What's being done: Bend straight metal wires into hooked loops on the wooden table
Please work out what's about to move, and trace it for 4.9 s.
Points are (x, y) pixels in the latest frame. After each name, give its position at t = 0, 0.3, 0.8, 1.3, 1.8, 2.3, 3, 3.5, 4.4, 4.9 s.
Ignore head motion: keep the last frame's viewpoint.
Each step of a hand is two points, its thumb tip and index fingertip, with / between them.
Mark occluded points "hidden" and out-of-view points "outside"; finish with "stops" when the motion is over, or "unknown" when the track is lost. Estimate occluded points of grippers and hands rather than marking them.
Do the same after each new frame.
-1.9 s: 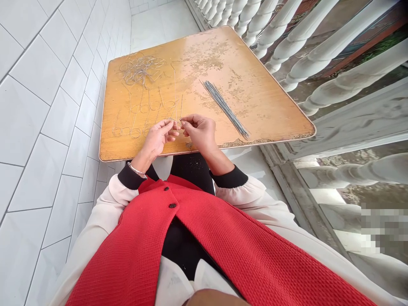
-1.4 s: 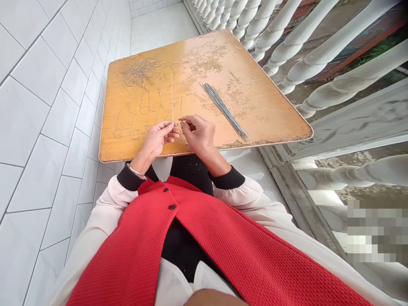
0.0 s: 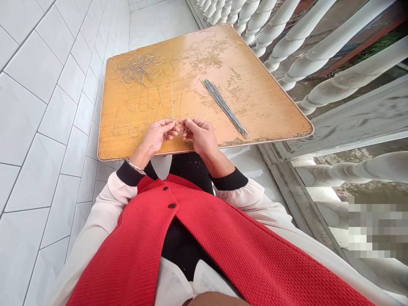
thin metal wire with looped end: (173, 110) (175, 109) (179, 108) (178, 108) (182, 112) (185, 112) (188, 115) (188, 113) (186, 113) (183, 111)
left hand: (175, 123)/(176, 125) (177, 120)/(177, 124) (179, 124)/(179, 127) (178, 124)/(179, 127) (179, 119)/(182, 126) (185, 133)/(187, 125) (183, 133)/(190, 122) (185, 132)/(188, 124) (184, 128)/(186, 122) (183, 124)/(184, 122)
right hand: (183, 116)/(179, 125) (185, 120)/(182, 120) (176, 133)/(176, 120) (177, 131)/(181, 115) (185, 119)/(186, 126) (190, 121)/(188, 126) (186, 122)/(187, 125) (187, 120)/(185, 120) (188, 122)/(184, 121) (190, 115)/(188, 116)

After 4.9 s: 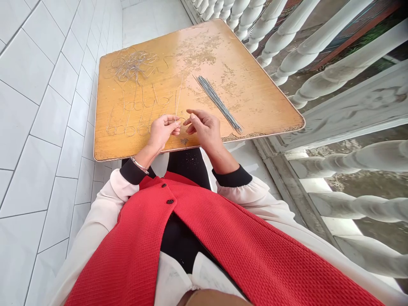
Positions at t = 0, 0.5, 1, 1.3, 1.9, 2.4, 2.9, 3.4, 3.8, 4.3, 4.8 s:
bundle of straight metal wires: (219, 104) (219, 104) (219, 104) (219, 104) (219, 104) (219, 104) (218, 102) (221, 95) (221, 92) (220, 92) (220, 90)
left hand: (179, 122)/(179, 120) (181, 122)/(181, 119) (171, 119)/(174, 115) (167, 120)/(170, 115) (176, 139)/(174, 124) (177, 139)/(174, 124) (170, 134)/(165, 123) (168, 133)/(165, 124) stops
right hand: (185, 112)/(183, 114) (186, 120)/(190, 122) (196, 120)/(191, 114) (198, 117)/(194, 114) (181, 137)/(181, 122) (182, 135)/(180, 123) (223, 115)/(227, 113) (228, 101)/(226, 104) (227, 98)/(223, 102) (215, 107)/(218, 106) (236, 104)/(233, 106)

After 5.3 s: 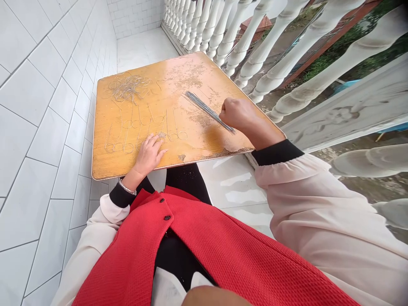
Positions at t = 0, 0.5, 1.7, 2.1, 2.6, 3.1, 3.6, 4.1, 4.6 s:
thin metal wire: (205, 109) (177, 130) (169, 131) (167, 135) (184, 118) (165, 137) (164, 136) (165, 141) (167, 140)
left hand: (164, 150)/(162, 143) (171, 127)/(174, 127) (167, 130)/(168, 133) (159, 130)/(161, 135) (169, 142)/(167, 139) (157, 135)/(158, 136) (156, 136)/(158, 139) (160, 142)/(162, 144) (162, 141)/(163, 143)
right hand: (226, 113)/(222, 111) (181, 133)/(178, 134) (171, 121)/(167, 133) (172, 125)/(169, 133) (173, 127)/(172, 134) (176, 128)/(171, 133) (171, 129)/(167, 136) (167, 140)/(166, 141) (170, 140)/(165, 137)

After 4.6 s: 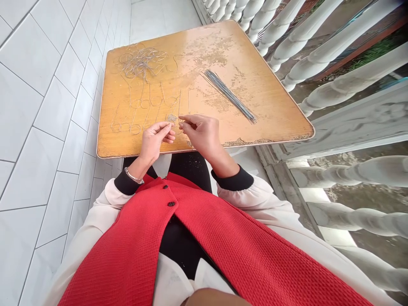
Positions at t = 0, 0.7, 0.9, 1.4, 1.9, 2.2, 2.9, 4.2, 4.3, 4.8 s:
right hand: (180, 124)/(175, 120) (179, 125)/(171, 126) (179, 125)/(170, 123) (180, 127)/(176, 121) (179, 126)/(168, 124) (177, 126)/(166, 126) (176, 124)/(175, 123) (173, 122)/(172, 119) (179, 121)/(174, 123) (178, 123)/(173, 129)

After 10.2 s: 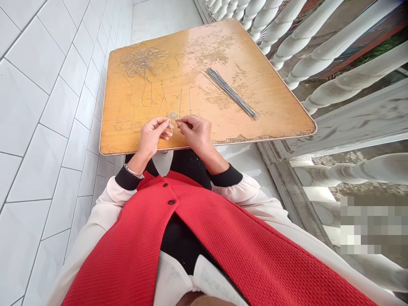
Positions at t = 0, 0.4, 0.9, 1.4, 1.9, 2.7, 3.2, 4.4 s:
right hand: (177, 122)/(175, 125) (180, 122)/(176, 126) (173, 121)/(176, 126) (172, 126)/(173, 128) (173, 128)/(175, 129) (171, 116)/(175, 126) (170, 120)/(173, 127) (169, 123)/(172, 127)

